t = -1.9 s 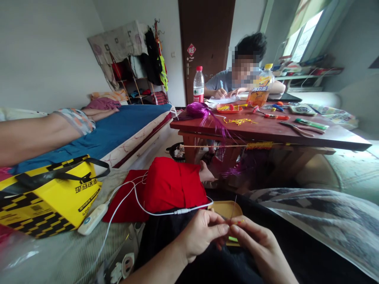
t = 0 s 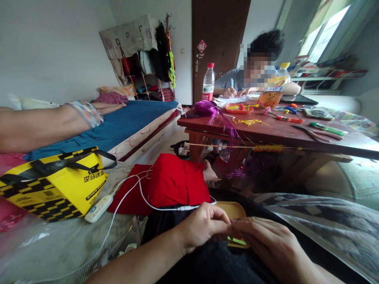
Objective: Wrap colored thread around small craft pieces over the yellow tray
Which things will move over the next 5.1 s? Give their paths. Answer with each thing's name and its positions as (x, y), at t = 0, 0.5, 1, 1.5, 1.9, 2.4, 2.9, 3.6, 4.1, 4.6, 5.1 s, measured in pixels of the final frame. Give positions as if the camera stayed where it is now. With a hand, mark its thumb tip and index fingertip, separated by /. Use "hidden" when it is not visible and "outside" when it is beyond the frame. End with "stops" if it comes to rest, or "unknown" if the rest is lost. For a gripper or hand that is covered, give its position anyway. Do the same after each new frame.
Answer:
small yellow-tipped wire craft piece: (231, 224) (235, 209) (233, 210) (234, 210) (235, 212) (236, 210) (237, 207) (239, 208) (240, 209) (244, 209) (243, 211)
left hand: (234, 231)/(232, 236) (232, 227)/(240, 235) (237, 216)/(233, 218) (230, 215)/(237, 226) (236, 218)/(238, 226) (233, 223)/(240, 226) (238, 215)/(238, 223) (236, 226)/(243, 230) (248, 219)/(244, 227) (245, 221)/(242, 231) (239, 220)/(244, 232)
right hand: (245, 233)/(228, 230) (229, 206)/(229, 215) (246, 227)/(230, 226) (235, 205)/(234, 215) (233, 208)/(230, 216) (232, 203)/(236, 212) (240, 210)/(233, 208) (235, 198)/(237, 216) (246, 210)/(239, 221) (248, 215)/(239, 209) (240, 201)/(243, 218)

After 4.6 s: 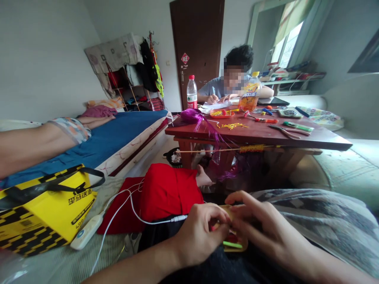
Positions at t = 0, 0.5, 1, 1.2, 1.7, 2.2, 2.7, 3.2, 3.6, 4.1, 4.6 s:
small yellow-tipped wire craft piece: (230, 214) (229, 216) (232, 227) (231, 225) (233, 225) (232, 230) (231, 234) (232, 229) (230, 229) (228, 229) (226, 229)
left hand: (231, 226)/(230, 237) (225, 226)/(231, 237) (235, 230)/(229, 232) (232, 229)/(231, 238) (235, 234)/(230, 236) (230, 243)/(236, 250) (237, 240)/(235, 249) (225, 241)/(232, 245) (222, 230)/(229, 238) (222, 227)/(230, 233) (217, 234)/(225, 229)
right hand: (232, 220)/(224, 215) (225, 207)/(230, 224) (249, 252)/(229, 247) (233, 217)/(234, 234) (251, 253)/(228, 250) (226, 215)/(229, 230) (234, 229)/(235, 246) (226, 235)/(226, 228) (229, 222)/(226, 231) (228, 224)/(230, 240) (226, 232)/(231, 242)

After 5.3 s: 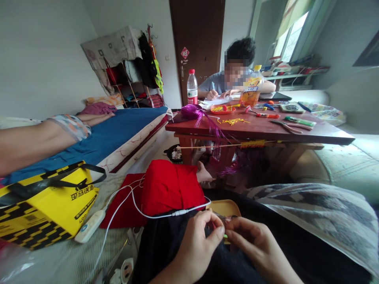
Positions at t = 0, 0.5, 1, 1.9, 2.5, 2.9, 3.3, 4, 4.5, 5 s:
left hand: (222, 228)/(224, 232) (220, 229)/(223, 233) (221, 236)/(219, 235) (226, 231)/(221, 235) (228, 238)/(224, 237) (226, 238)/(223, 234) (220, 218)/(219, 221) (221, 229)/(223, 240) (217, 225)/(220, 239) (218, 234)/(222, 242)
right hand: (224, 230)/(226, 236) (225, 229)/(227, 238) (231, 232)/(224, 239) (232, 227)/(226, 227) (230, 237)/(222, 242) (230, 239)/(222, 240) (226, 241)/(228, 250) (223, 233)/(224, 242) (223, 228)/(226, 242) (226, 222)/(230, 237)

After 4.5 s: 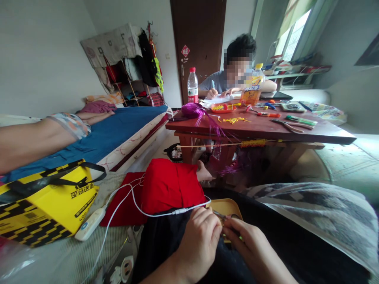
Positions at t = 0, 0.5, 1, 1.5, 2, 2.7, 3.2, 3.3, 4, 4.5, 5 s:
small yellow-tipped wire craft piece: (222, 224) (223, 223) (224, 224) (223, 224) (222, 224) (223, 236) (223, 237) (222, 230) (223, 236) (223, 235) (224, 238)
left hand: (217, 223)/(220, 237) (219, 233)/(222, 240) (233, 233)/(229, 248) (237, 258)/(236, 253) (222, 224)/(218, 238) (223, 232)/(216, 247) (224, 232)/(216, 244) (221, 230)/(218, 249) (224, 232)/(216, 245) (223, 232)/(218, 249) (224, 233)/(219, 251)
right hand: (223, 227)/(226, 240) (226, 221)/(230, 236) (227, 225)/(223, 231) (235, 221)/(229, 220) (231, 236)/(219, 236) (227, 246)/(221, 248) (233, 247)/(222, 248) (227, 242)/(224, 245) (230, 243)/(223, 248) (221, 247)/(224, 250) (223, 244)/(228, 255)

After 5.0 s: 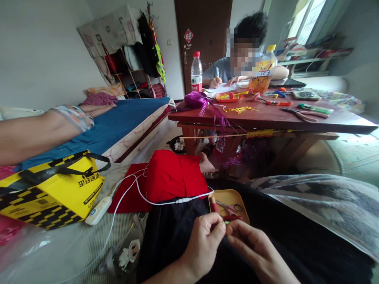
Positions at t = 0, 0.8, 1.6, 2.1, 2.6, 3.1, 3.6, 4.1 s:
small yellow-tipped wire craft piece: (226, 226) (226, 225) (224, 220) (226, 224) (227, 224) (227, 226) (211, 206) (215, 207)
left hand: (226, 221)/(221, 237) (228, 225)/(218, 231) (227, 219)/(217, 227) (225, 225)/(220, 241) (226, 223)/(222, 240) (229, 223)/(223, 236) (209, 200)/(205, 210) (211, 201)/(207, 211)
right hand: (226, 231)/(230, 241) (236, 231)/(225, 234) (231, 225)/(225, 231) (226, 238)/(230, 242) (226, 233)/(228, 239) (226, 239)/(227, 246) (234, 213)/(232, 218) (230, 219)/(224, 217)

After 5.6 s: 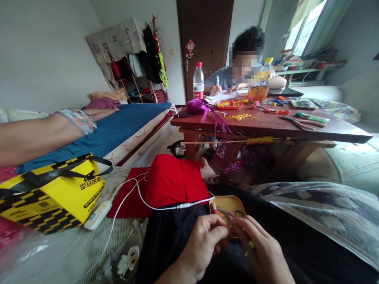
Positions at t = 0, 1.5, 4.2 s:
small yellow-tipped wire craft piece: (228, 227) (221, 217) (272, 238)
green lighter: (251, 245) (239, 236) hidden
red thread spool: (214, 211) (214, 211) (228, 220)
left hand: (229, 229)/(228, 237) (219, 221)/(221, 231) (255, 248)/(240, 219)
right hand: (238, 231)/(227, 224) (241, 240)/(228, 234) (266, 237)/(271, 252)

